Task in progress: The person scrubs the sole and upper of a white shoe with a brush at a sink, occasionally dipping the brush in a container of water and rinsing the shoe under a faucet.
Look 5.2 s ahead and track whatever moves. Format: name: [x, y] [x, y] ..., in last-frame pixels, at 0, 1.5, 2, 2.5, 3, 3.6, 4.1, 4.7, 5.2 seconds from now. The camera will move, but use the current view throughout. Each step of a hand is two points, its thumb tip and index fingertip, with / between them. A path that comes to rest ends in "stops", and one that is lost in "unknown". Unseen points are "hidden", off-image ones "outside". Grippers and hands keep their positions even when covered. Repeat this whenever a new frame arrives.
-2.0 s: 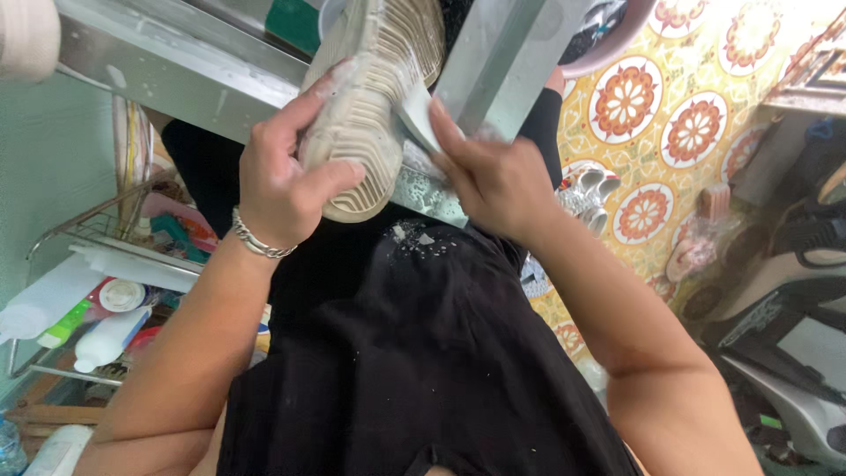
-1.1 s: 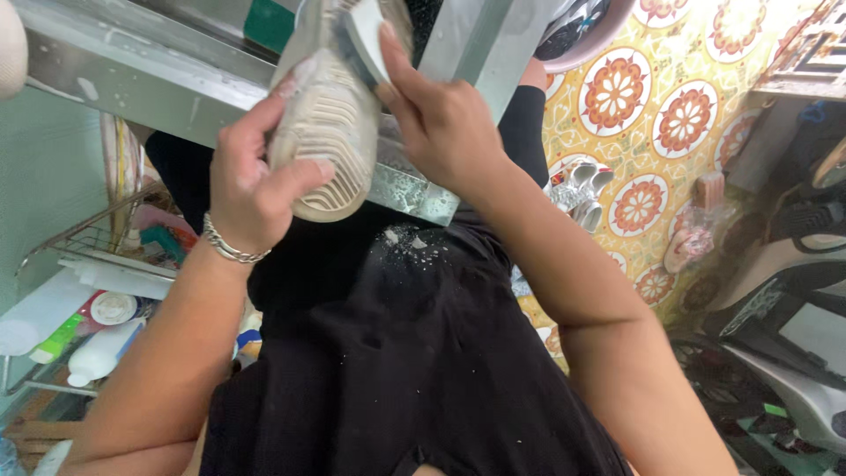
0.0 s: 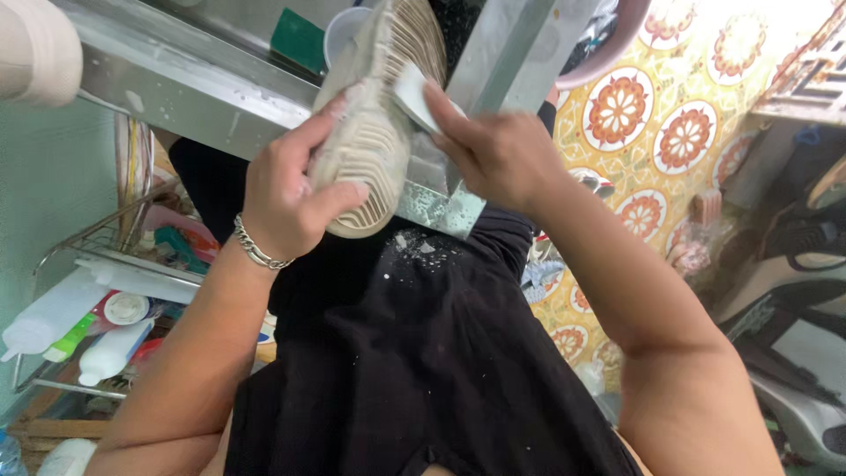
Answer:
white shoe with ribbed sole: [374, 112] [360, 55] outside outside outside outside outside outside outside
white scrub brush with blue bristles: [420, 103] [504, 82] outside outside outside outside outside outside outside
left hand: [359, 189]/[348, 94] [315, 196]/[285, 52] [266, 57]/outside outside outside outside outside outside outside
right hand: [437, 139]/[424, 88] [476, 123]/[476, 115] [354, 113]/outside [391, 21]/outside [358, 32]/[351, 19] outside outside outside outside

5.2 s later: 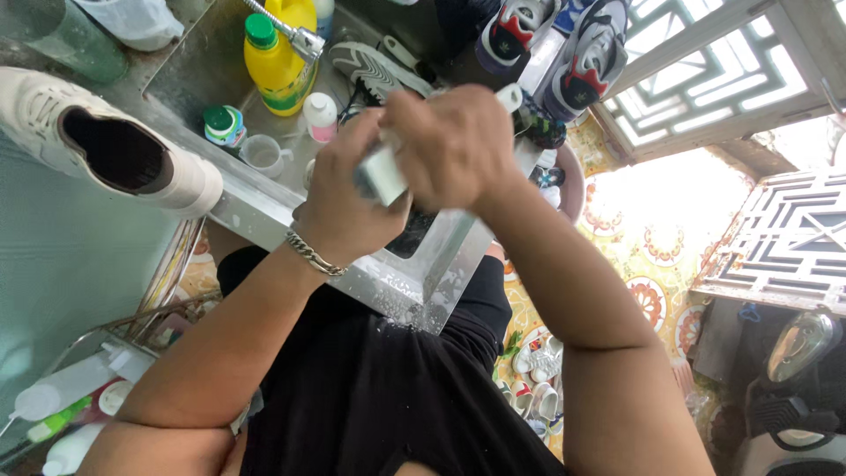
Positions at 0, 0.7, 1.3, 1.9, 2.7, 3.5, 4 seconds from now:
white shoe with ribbed sole: [391, 143] [369, 167] [376, 178] [360, 199] [368, 184] [375, 180] [376, 170]
white scrub brush with blue bristles: [386, 172] [416, 133] [398, 148] [367, 168] [379, 116] [416, 134] [396, 137]
left hand: [413, 176]/[397, 121] [380, 173]/[374, 118] [352, 107]/[381, 111] [347, 91]/[377, 99] [348, 91]/[378, 97] [369, 120]/[372, 124] [361, 119]/[363, 114]
right hand: [411, 141]/[406, 127] [432, 98]/[434, 103] [418, 119]/[421, 118] [393, 141]/[399, 139] [398, 87]/[413, 75] [433, 102]/[428, 108] [418, 110]/[423, 106]

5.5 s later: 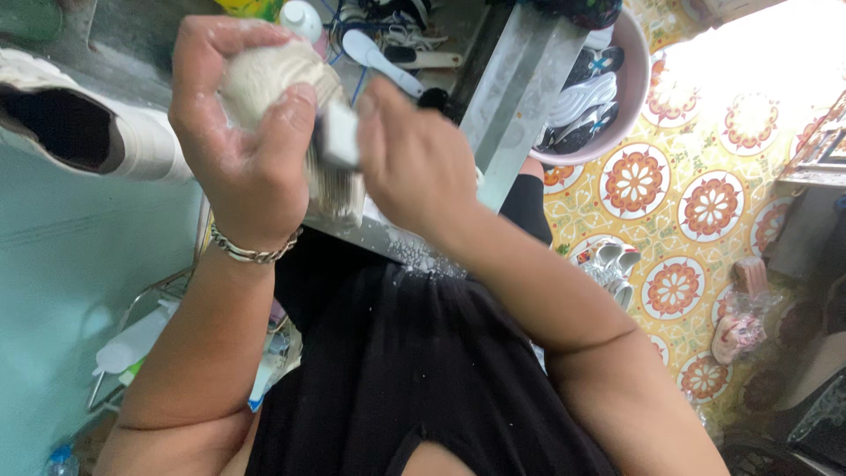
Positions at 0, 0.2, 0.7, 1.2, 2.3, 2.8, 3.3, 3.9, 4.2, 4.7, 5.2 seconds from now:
white shoe with ribbed sole: [311, 112] [308, 107] [307, 106] [322, 123] [322, 128] [328, 123] [323, 121] [331, 129] [327, 135] [332, 139] [319, 135]
white scrub brush with blue bristles: [340, 136] [338, 142] [333, 147] [351, 127] [326, 108] [352, 59] [359, 59] [384, 73] [401, 87] [349, 66] [376, 128]
left hand: [298, 94]/[280, 57] [300, 92]/[281, 58] [300, 87]/[280, 57] [316, 69]/[299, 41] outside [277, 17]/[294, 15] [283, 9]/[304, 16] [319, 71]/[323, 46] [302, 81]/[298, 52] [318, 104]/[310, 70] [305, 107]/[291, 73]
right hand: [376, 113]/[377, 113] [374, 125]/[378, 121] [368, 124]/[373, 115] [375, 92]/[384, 72] [377, 62]/[377, 33] [384, 3]/outside [386, 13]/outside [396, 51]/[396, 51] [431, 56]/[416, 60] [404, 67]/[393, 66] [389, 113]/[392, 79]

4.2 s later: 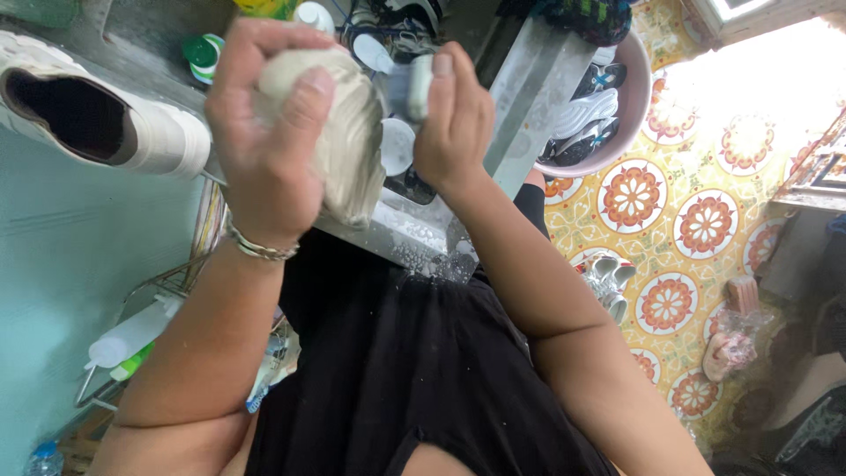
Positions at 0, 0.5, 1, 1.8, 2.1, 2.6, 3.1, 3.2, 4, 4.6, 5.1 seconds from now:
white shoe with ribbed sole: [344, 132] [348, 136] [335, 132] [282, 188] [231, 192] [246, 197] [292, 181] [316, 180] [335, 173] [343, 179] [338, 172]
white scrub brush with blue bristles: [412, 89] [364, 66] [386, 128] [404, 136] [368, 102] [374, 120] [382, 145] [360, 163] [350, 195] [363, 176] [354, 210]
left hand: [323, 79]/[320, 50] [337, 101]/[331, 68] [324, 104]/[312, 70] [294, 185]/[249, 128] [204, 239]/[158, 208] [209, 274]/[183, 229] [293, 235]/[255, 173] [322, 233]/[286, 171] [340, 230]/[310, 174] [345, 239]/[317, 189] [343, 233]/[310, 179]
right hand: [443, 60]/[428, 64] [417, 70]/[406, 68] [400, 114]/[406, 80] [415, 127]/[418, 122] [377, 126]/[381, 86] [380, 156]/[378, 152] [403, 181]/[381, 116] [388, 188]/[367, 135] [389, 211]/[353, 172] [389, 195]/[365, 152] [386, 225]/[368, 208]

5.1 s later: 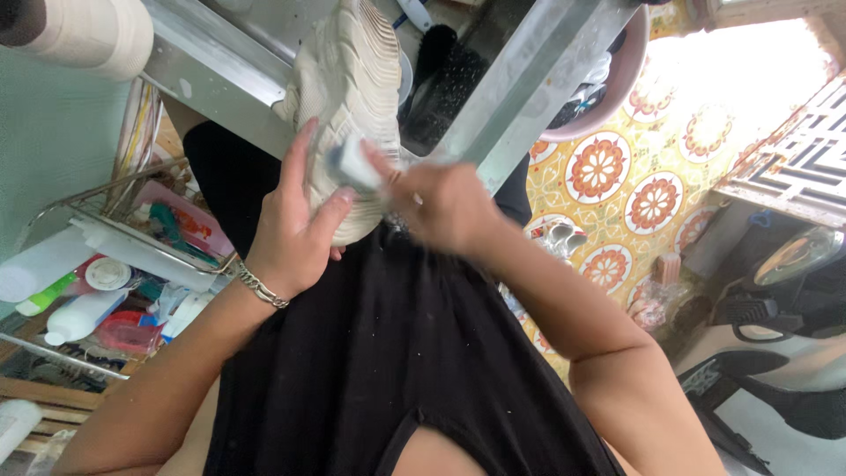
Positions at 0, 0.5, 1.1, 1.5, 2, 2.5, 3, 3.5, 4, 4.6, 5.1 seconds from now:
white shoe with ribbed sole: [349, 116] [346, 108] [350, 119] [348, 114] [350, 114] [359, 116] [360, 114] [357, 120] [367, 104] [408, 30] outside
white scrub brush with blue bristles: [358, 164] [364, 176] [389, 149] [390, 147] [399, 152] [419, 135] [412, 114] [371, 114] [328, 179] outside outside
left hand: [348, 192]/[312, 118] [346, 187]/[307, 112] [345, 192]/[313, 117] [345, 191]/[312, 117] [344, 188]/[311, 114] [357, 192]/[321, 117] [356, 197]/[317, 121] [349, 200]/[317, 124] [347, 195]/[321, 114] [374, 163]/[336, 79] [381, 54]/outside
right hand: [392, 185]/[376, 163] [416, 201]/[387, 155] [416, 182]/[405, 129] [412, 199]/[395, 147] [417, 206]/[400, 157] [433, 178]/[422, 124] [422, 161]/[413, 123] [399, 146]/[385, 87] [387, 194]/[361, 162] [427, 90]/outside [432, 16]/outside

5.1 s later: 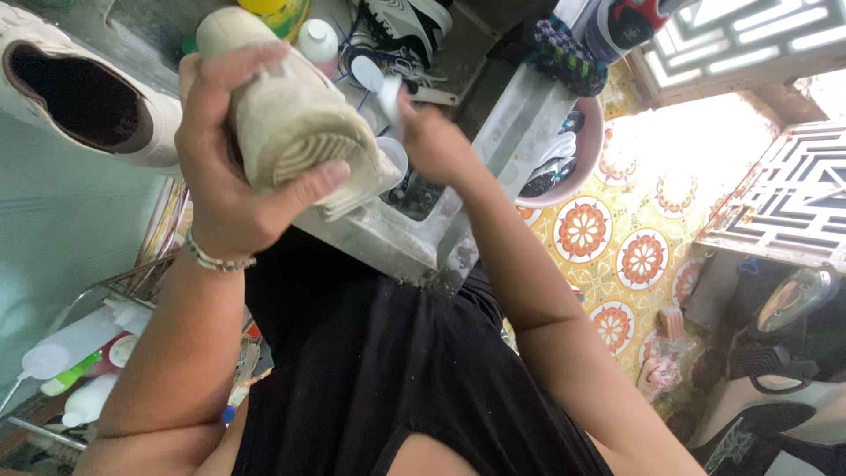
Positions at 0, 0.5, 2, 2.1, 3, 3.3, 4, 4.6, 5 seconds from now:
white shoe with ribbed sole: [301, 126] [316, 151] [384, 125] [386, 116] [375, 128] [380, 128] [393, 134] [401, 131] [412, 122]
white scrub brush with blue bristles: [390, 103] hidden [436, 86] [367, 159] [413, 93] [415, 82] [409, 96] [416, 164] [410, 159]
left hand: [347, 170]/[286, 65] [369, 184]/[322, 110] [400, 160]/[396, 71] [400, 159]/[391, 67] [404, 153]/[386, 80] [405, 159]/[385, 89] [402, 109]/[376, 73] [396, 98]/[381, 69] [392, 111]/[393, 68]
right hand: [405, 128]/[398, 84] [314, 155]/[303, 139] [442, 125]/[454, 62] [406, 205]/[399, 160] [426, 151]/[446, 96] [427, 146]/[448, 94] [419, 154]/[440, 106] [411, 197]/[431, 147] [410, 198]/[434, 150]

